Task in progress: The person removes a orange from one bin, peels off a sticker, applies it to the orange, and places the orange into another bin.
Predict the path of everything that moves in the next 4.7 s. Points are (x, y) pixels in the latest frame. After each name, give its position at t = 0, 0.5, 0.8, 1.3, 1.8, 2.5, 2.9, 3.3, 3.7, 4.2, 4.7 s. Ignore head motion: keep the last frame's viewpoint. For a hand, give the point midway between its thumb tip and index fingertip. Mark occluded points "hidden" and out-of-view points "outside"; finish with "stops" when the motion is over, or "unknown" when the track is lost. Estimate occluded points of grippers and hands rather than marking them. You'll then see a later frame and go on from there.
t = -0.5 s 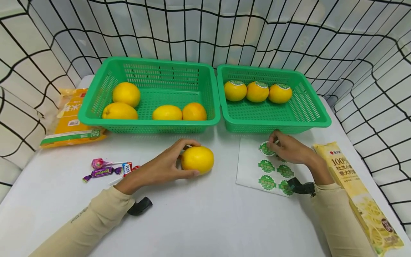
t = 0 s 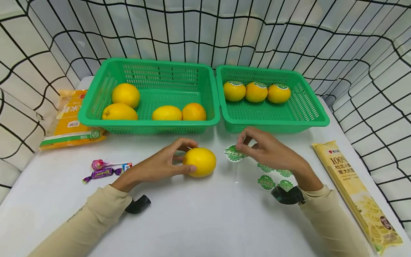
round green and white sticker: (235, 153) (203, 157) (202, 157) (199, 155) (199, 152) (199, 153) stops
right hand: (230, 148) (198, 151) (197, 152) (194, 157) (197, 158) (195, 154) stops

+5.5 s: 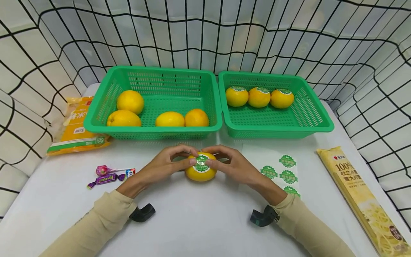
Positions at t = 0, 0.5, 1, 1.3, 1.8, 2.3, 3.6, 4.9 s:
yellow-orange citrus fruit: (201, 166) (200, 166) (202, 166) (201, 166) (201, 166) (203, 166) (250, 103) (240, 113)
round green and white sticker: (202, 163) (201, 160) (203, 162) (202, 163) (203, 163) (205, 164) (252, 97) (243, 109)
left hand: (189, 158) (187, 156) (188, 157) (188, 157) (191, 157) (192, 158) (225, 94) (216, 102)
right hand: (198, 157) (197, 157) (199, 151) (195, 154) (199, 154) (192, 166) (238, 102) (231, 109)

